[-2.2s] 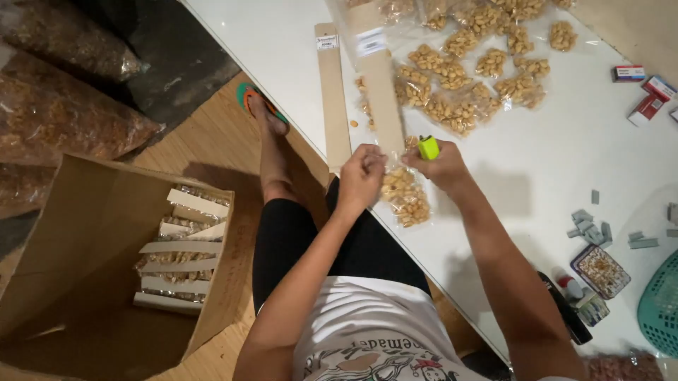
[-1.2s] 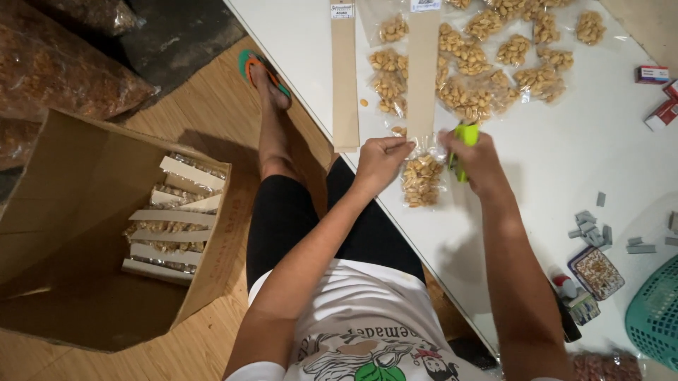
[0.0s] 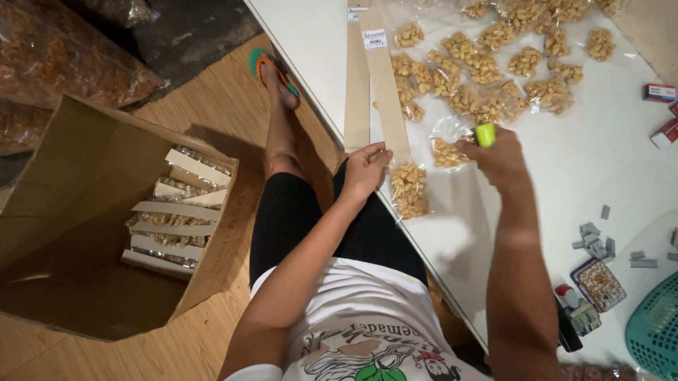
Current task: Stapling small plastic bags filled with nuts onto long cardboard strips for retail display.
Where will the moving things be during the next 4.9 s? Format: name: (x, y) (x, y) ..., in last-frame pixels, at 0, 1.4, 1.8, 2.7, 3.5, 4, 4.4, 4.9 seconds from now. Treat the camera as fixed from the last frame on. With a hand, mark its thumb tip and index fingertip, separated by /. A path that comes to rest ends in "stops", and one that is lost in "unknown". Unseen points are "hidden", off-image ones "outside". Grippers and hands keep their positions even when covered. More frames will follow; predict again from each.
lime green stapler: (485, 137) (510, 98) (523, 142) (476, 118) (525, 133) (472, 135) (479, 112) (499, 112)
labeled cardboard strip: (388, 106) (413, 94) (409, 104) (466, 100) (411, 116) (426, 109) (461, 110) (409, 133)
small bag of nuts: (408, 178) (417, 189) (419, 189) hidden hidden hidden hidden hidden
small bag of nuts: (449, 152) (418, 168) (420, 166) (439, 182) (422, 186) hidden hidden hidden
small bag of nuts: hidden hidden (491, 135) (442, 167) (418, 167) (426, 179) hidden hidden
small bag of nuts: hidden hidden hidden hidden (482, 131) (426, 156) (443, 165) (417, 166)
left hand: (389, 153)/(391, 145) (401, 146)/(403, 147) (398, 123)/(399, 136) (440, 138)/(435, 160) (401, 125)/(404, 134) (416, 130)/(419, 130) (439, 142)/(445, 138) (402, 143)/(405, 143)
right hand: (457, 149)/(472, 145) (495, 91)/(519, 89) (489, 139)/(496, 128) (501, 71)/(475, 83) (496, 122)/(503, 114) (450, 126)/(453, 125) (505, 67)/(478, 71) (469, 106)/(487, 112)

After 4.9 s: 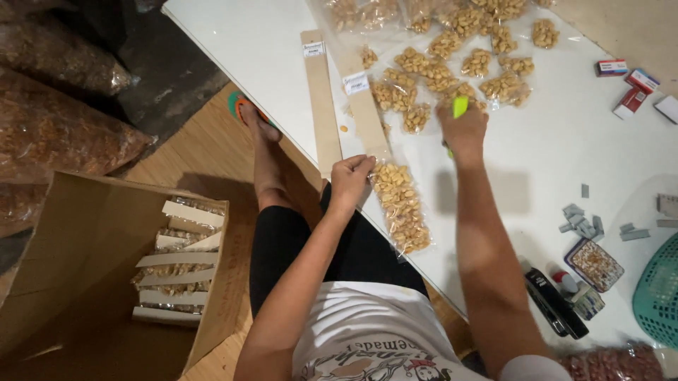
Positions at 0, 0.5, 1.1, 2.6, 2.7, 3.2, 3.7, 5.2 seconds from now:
lime green stapler: (459, 112) (437, 139) (462, 111) (438, 157) (436, 158) (434, 157) (442, 149) (508, 121)
labeled cardboard strip: (376, 148) (387, 143) (413, 132) (392, 157) (393, 156) (399, 156) (400, 153) (396, 174)
left hand: (372, 159)/(375, 157) (372, 146)/(378, 147) (400, 144)/(406, 150) (379, 139)/(381, 147) (395, 138)/(393, 145) (387, 143)/(390, 140) (388, 139)/(394, 141) (375, 153)/(377, 157)
right hand: (429, 112)/(449, 113) (411, 152)/(411, 138) (477, 70)/(456, 94) (406, 170)/(406, 143) (405, 172)/(402, 147) (405, 172)/(408, 146) (415, 164)/(421, 149) (485, 135)/(494, 124)

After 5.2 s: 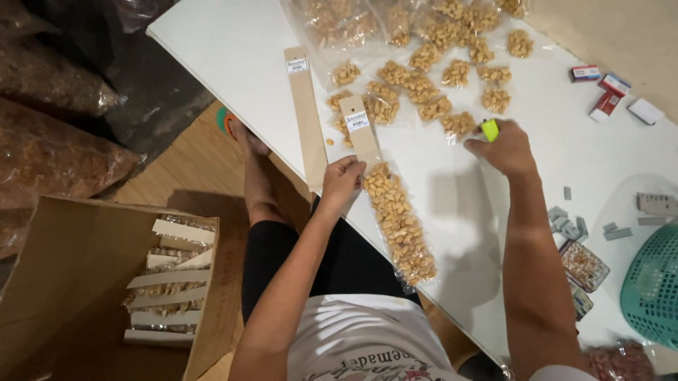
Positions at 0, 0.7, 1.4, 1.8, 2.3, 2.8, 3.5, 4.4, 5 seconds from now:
lime green stapler: (489, 130) (478, 138) (421, 139) (424, 115) (407, 119) (452, 146) (464, 166) (454, 168) (420, 134)
labeled cardboard strip: (383, 185) (387, 184) (394, 179) (407, 176) (398, 191) (394, 199) (392, 199) (393, 200) (405, 200)
small bag of nuts: (459, 125) (444, 146) (380, 173) (396, 174) (395, 173) (376, 182) (377, 187) (382, 186) hidden
small bag of nuts: hidden hidden hidden hidden hidden (416, 148) (447, 145) (418, 168) (396, 173)
left hand: (362, 165)/(364, 169) (363, 158)/(366, 156) (374, 149)/(379, 151) (395, 153)/(399, 151) (380, 156)/(382, 162) (366, 159)/(370, 161) (363, 159)/(367, 160) (365, 162)/(367, 165) (380, 151)/(382, 150)
right hand: (467, 144)/(476, 133) (456, 147)/(459, 137) (391, 143)/(399, 134) (434, 73)/(421, 96) (399, 82)/(411, 97) (423, 152)/(431, 143) (457, 169)/(463, 159) (446, 175)/(441, 162) (393, 148)/(398, 132)

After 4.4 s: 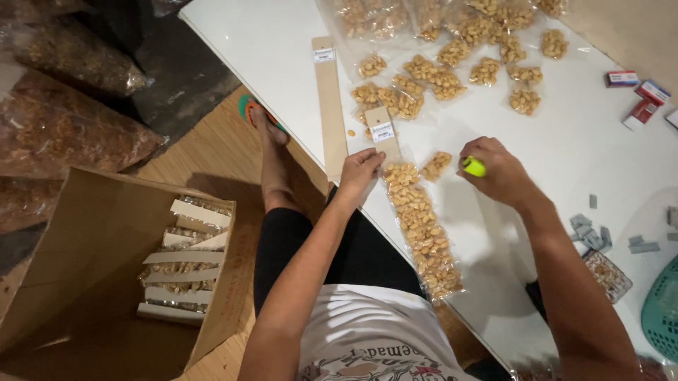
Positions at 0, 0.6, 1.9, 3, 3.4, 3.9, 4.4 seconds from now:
lime green stapler: (474, 167) (442, 130) (347, 136) (414, 50) (370, 16) (405, 74) (422, 95)
labeled cardboard strip: (407, 197) (420, 197) (199, 263) (180, 304) stops
labeled cardboard strip: (329, 109) (329, 109) (329, 109) (329, 109) (329, 109) (321, 97) (307, 95)
small bag of nuts: (436, 165) (415, 168) (213, 273) hidden hidden hidden hidden
left hand: (384, 156)/(384, 159) (400, 145)/(401, 144) (163, 281)/(170, 287) (339, 153)/(312, 148) (337, 156)/(320, 161) (328, 152)/(327, 152) (333, 168)/(331, 168)
right hand: (464, 173)/(461, 160) (413, 143)/(420, 127) (357, 144)/(352, 132) (412, 58)/(409, 29) (385, 31)/(382, 23) (407, 84)/(387, 62) (400, 109)/(415, 91)

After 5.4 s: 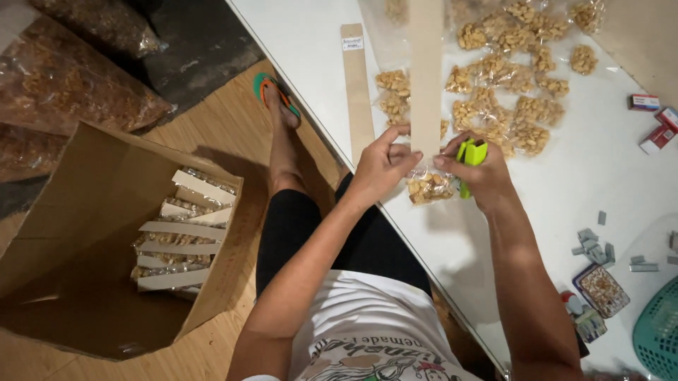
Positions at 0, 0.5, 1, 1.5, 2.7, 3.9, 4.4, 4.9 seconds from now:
lime green stapler: (470, 163) (465, 166) (481, 164) (514, 146) (516, 163) (492, 136) (505, 163) (463, 172)
labeled cardboard strip: (426, 74) (427, 85) (435, 75) (467, 81) (394, 88) (497, 90) (400, 92) (421, 93)
small bag of nuts: (430, 187) (432, 186) (435, 179) (443, 173) (409, 181) hidden hidden hidden
small bag of nuts: hidden hidden hidden hidden (483, 173) (454, 180) (420, 192) (422, 196)
small bag of nuts: hidden hidden hidden hidden hidden hidden (481, 176) (420, 171)
left hand: (418, 156)/(414, 134) (420, 176)/(420, 180) (427, 155)/(423, 154) (433, 156)/(436, 152) (398, 158)/(397, 152) (449, 167)/(451, 164) (407, 164)/(407, 158) (405, 155)/(409, 159)
right hand: (432, 164)/(445, 151) (429, 163)/(445, 141) (445, 155)/(461, 135) (536, 100)/(508, 119) (494, 163)/(498, 154) (522, 89)/(518, 120) (500, 170)/(510, 150) (444, 170)/(444, 164)

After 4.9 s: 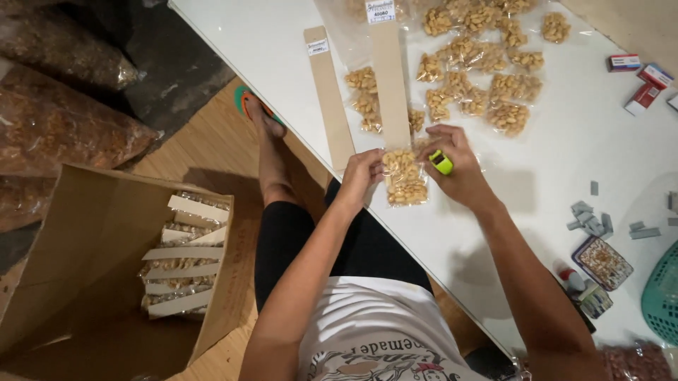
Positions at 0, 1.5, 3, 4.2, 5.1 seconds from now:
lime green stapler: (441, 162) (454, 154) (497, 156) (424, 128) (532, 156)
labeled cardboard strip: (391, 87) (385, 89) (377, 107) (406, 98) (374, 116)
small bag of nuts: (400, 165) (398, 190) (402, 199) hidden hidden
small bag of nuts: hidden (424, 194) (399, 179) (405, 197) hidden
small bag of nuts: hidden hidden (463, 163) (406, 181) (401, 184)
small bag of nuts: hidden hidden (454, 131) (454, 131) (485, 152)
left hand: (384, 152)/(389, 155) (387, 157)/(387, 151) (380, 159)/(383, 156) (392, 167)/(399, 162) (379, 164)/(385, 168)
right hand: (422, 162)/(421, 157) (426, 174)/(433, 161) (486, 170)/(495, 166) (426, 84)/(415, 99) (506, 155)/(532, 155)

